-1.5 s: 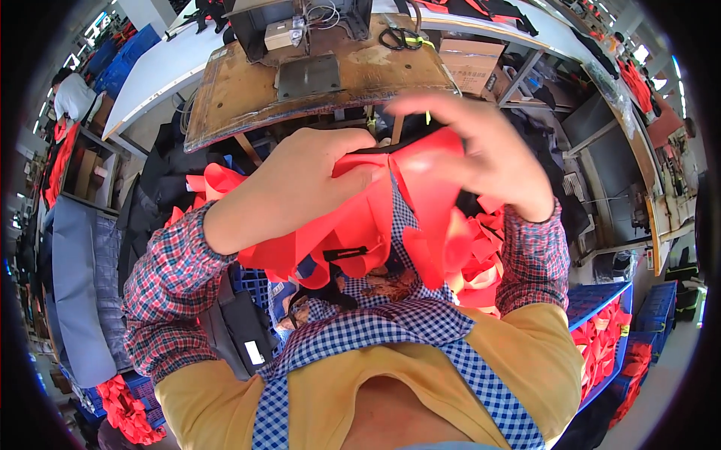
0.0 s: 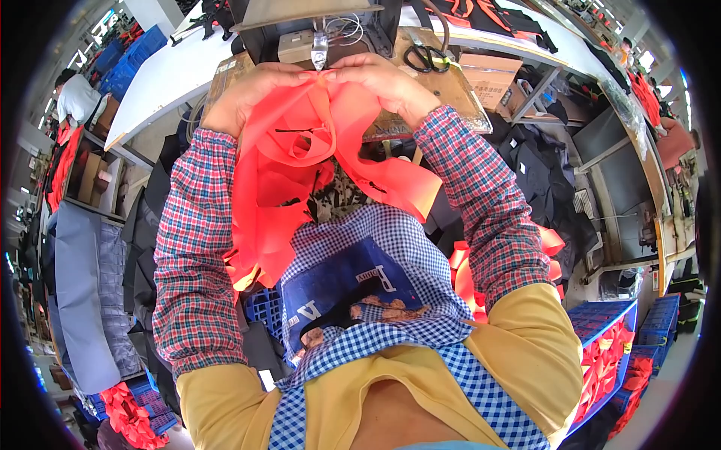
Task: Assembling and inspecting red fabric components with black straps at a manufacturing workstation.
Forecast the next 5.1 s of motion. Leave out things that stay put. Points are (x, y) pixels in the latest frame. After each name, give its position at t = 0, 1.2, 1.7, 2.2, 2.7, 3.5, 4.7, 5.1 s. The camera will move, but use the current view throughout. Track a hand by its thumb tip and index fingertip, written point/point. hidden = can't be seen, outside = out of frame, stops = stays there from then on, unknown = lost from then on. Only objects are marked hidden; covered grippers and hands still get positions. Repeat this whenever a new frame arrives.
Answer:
bundle of red fabric straps with black trim: (295, 152) (398, 317) (436, 280) (393, 282) (335, 223) (303, 164) (299, 155) (302, 157)
left hand: (307, 77)/(315, 80) (500, 233)/(459, 193) (441, 289)/(438, 234) (406, 235)/(401, 212) (338, 157)/(332, 151) (295, 83)/(302, 82) (296, 72)/(306, 71) (295, 73)/(303, 72)
right hand: (331, 77)/(324, 76) (508, 198)/(497, 154) (523, 223)/(519, 206) (461, 217)/(456, 173) (382, 150)/(379, 137) (330, 84)/(325, 86) (330, 70)/(323, 74) (331, 71)/(325, 74)

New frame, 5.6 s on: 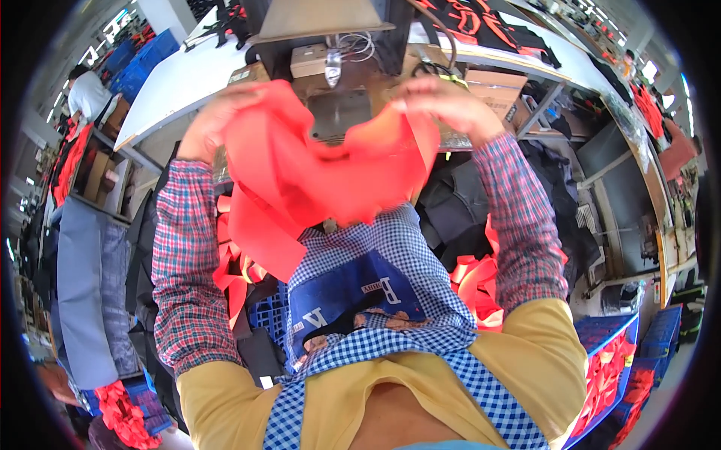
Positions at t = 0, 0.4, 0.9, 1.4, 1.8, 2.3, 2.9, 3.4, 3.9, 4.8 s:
bundle of red fabric straps with black trim: (287, 163) (412, 225) (382, 270) (336, 216) (321, 188) (318, 181) (315, 169) (314, 169) (267, 158) (492, 299)
red fabric strap loop: hidden hidden hidden (402, 254) (395, 233) (383, 226) (379, 218) (378, 212) (381, 157) hidden
left hand: (265, 89)/(276, 87) (395, 186)/(411, 178) (420, 228)/(402, 210) (338, 163)/(334, 148) (325, 128)/(328, 128) (321, 118)/(322, 114) (315, 99)/(316, 90) (319, 91)/(319, 85) (258, 68)/(267, 65) (523, 306)/(503, 268)
right hand: (393, 102)/(385, 102) (470, 164)/(459, 128) (437, 210)/(429, 187) (379, 158)/(367, 147) (354, 127)/(345, 121) (350, 114)/(344, 113) (343, 95)/(337, 92) (341, 89)/(336, 88) (408, 55)/(400, 53) (582, 217)/(582, 194)

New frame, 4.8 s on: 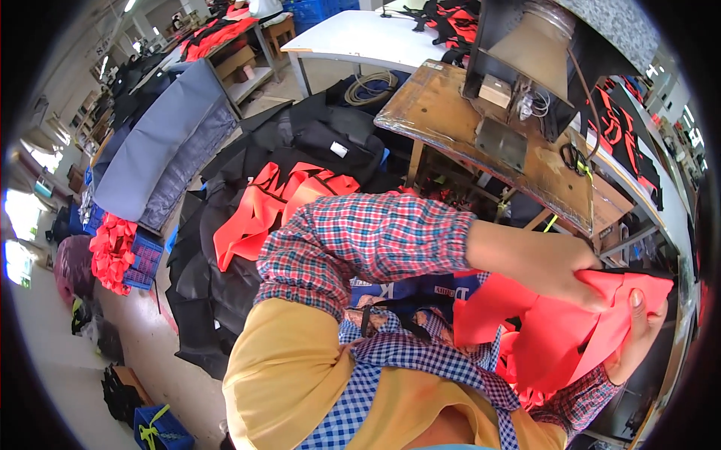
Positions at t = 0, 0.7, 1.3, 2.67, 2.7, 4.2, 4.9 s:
bundle of red fabric straps with black trim: (558, 321) (482, 247) (468, 197) (467, 172) (467, 172) (522, 280) (488, 287)
left hand: (593, 310)/(583, 290) (517, 216)/(515, 204) (509, 148)/(504, 147) (510, 114)/(511, 119) (510, 113)/(511, 119) (510, 211)/(512, 206) (496, 257)/(496, 246)
right hand: (633, 296)/(638, 284) (539, 219)/(542, 208) (518, 162)/(515, 160) (522, 125)/(514, 123) (521, 124)/(514, 122) (568, 275)/(561, 250) (510, 259)/(516, 252)

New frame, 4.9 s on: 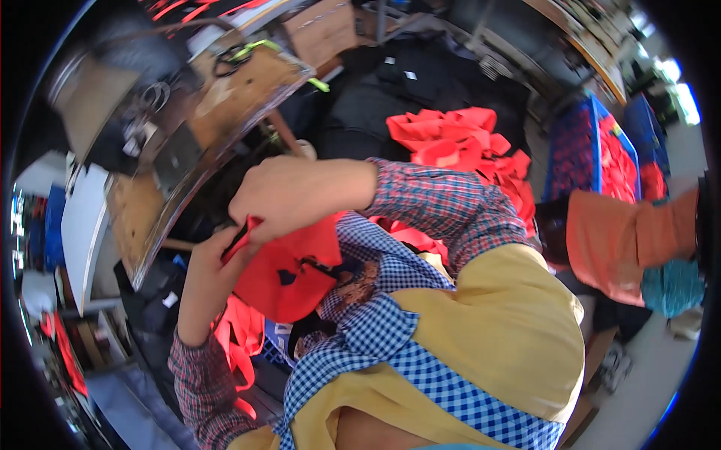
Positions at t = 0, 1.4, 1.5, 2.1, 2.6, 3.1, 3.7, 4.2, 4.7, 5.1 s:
bundle of red fabric straps with black trim: (287, 270) (174, 232) (174, 232) (171, 228) (170, 227) (165, 269) (233, 289) (298, 275) (338, 256) (345, 257)
red fabric strap loop: hidden (251, 199) (251, 198) (250, 199) (248, 201) (288, 129) (425, 148) hidden hidden hidden
heap of red fabric straps: (462, 146) (462, 146) (462, 146) (462, 146) (462, 146) (462, 146) (462, 146) (448, 182) (441, 181) (441, 209)
left hand: (256, 250)/(246, 243) (143, 176)/(147, 166) (143, 176)/(147, 165) (138, 171)/(145, 162) (138, 180)/(140, 160) (104, 252)/(98, 229) (184, 263)/(180, 248) (281, 253)/(269, 242) (327, 222)/(320, 217) (331, 225)/(325, 219)
right hand: (258, 240)/(260, 220) (162, 148)/(163, 153) (162, 148)/(162, 152) (154, 148)/(155, 151) (153, 145)/(155, 148) (281, 13)/(276, 18) (445, 112)/(461, 106) (402, 175)/(415, 154) (431, 153)/(437, 144) (429, 237)/(438, 220)

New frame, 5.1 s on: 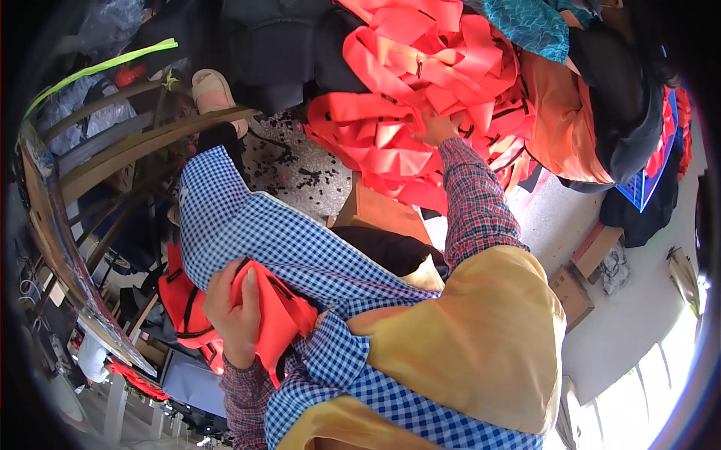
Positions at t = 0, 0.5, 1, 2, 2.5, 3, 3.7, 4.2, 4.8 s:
bundle of red fabric straps with black trim: (276, 315) (278, 311) (275, 315) (277, 311) (219, 346) (181, 396) (159, 335) (135, 308) (129, 294)
heap of red fabric straps: (422, 107) (418, 111) (428, 118) (435, 119) (388, 119) stops
left hand: (248, 273)/(239, 264) (250, 273)/(242, 263) (249, 277)/(239, 267) (248, 273)/(239, 263) (177, 331)/(166, 311) (155, 399)/(147, 377) (117, 342)/(116, 323) (88, 319)/(88, 302) (77, 302)/(75, 284)
right hand: (411, 138)/(422, 110) (374, 16)/outside (410, 124)/(431, 112) (392, 118)/(403, 108) (211, 337)/(188, 319) (130, 398)/(107, 375) (108, 327)/(96, 308) (82, 291)/(83, 280) (70, 283)/(71, 274)

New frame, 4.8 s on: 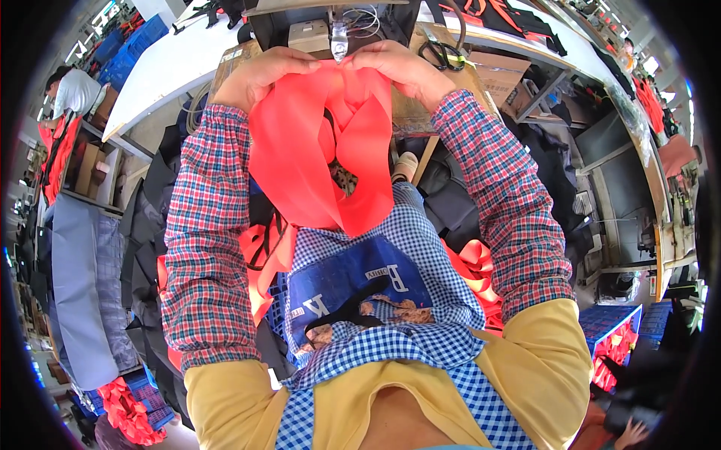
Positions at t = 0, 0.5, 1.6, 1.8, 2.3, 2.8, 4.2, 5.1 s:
bundle of red fabric straps with black trim: (319, 146) (320, 144) (434, 247) (365, 266) (312, 198) (297, 167) (305, 146) (368, 233)
red fabric strap loop: hidden hidden (415, 165) (432, 208) (399, 181) (387, 154) (377, 140) (495, 255)
left hand: (318, 67)/(324, 68) (317, 62)/(322, 64) (425, 178)/(424, 161) (416, 195)/(409, 183) (348, 130)/(348, 115) (323, 87)/(329, 86) (318, 62)/(325, 62) (355, 184)/(355, 152)
right hand: (349, 66)/(342, 68) (350, 62)/(343, 63) (514, 139)/(499, 115) (482, 147)/(465, 101) (383, 120)/(378, 108) (350, 83)/(346, 85) (348, 60)/(340, 59) (527, 249)/(523, 226)

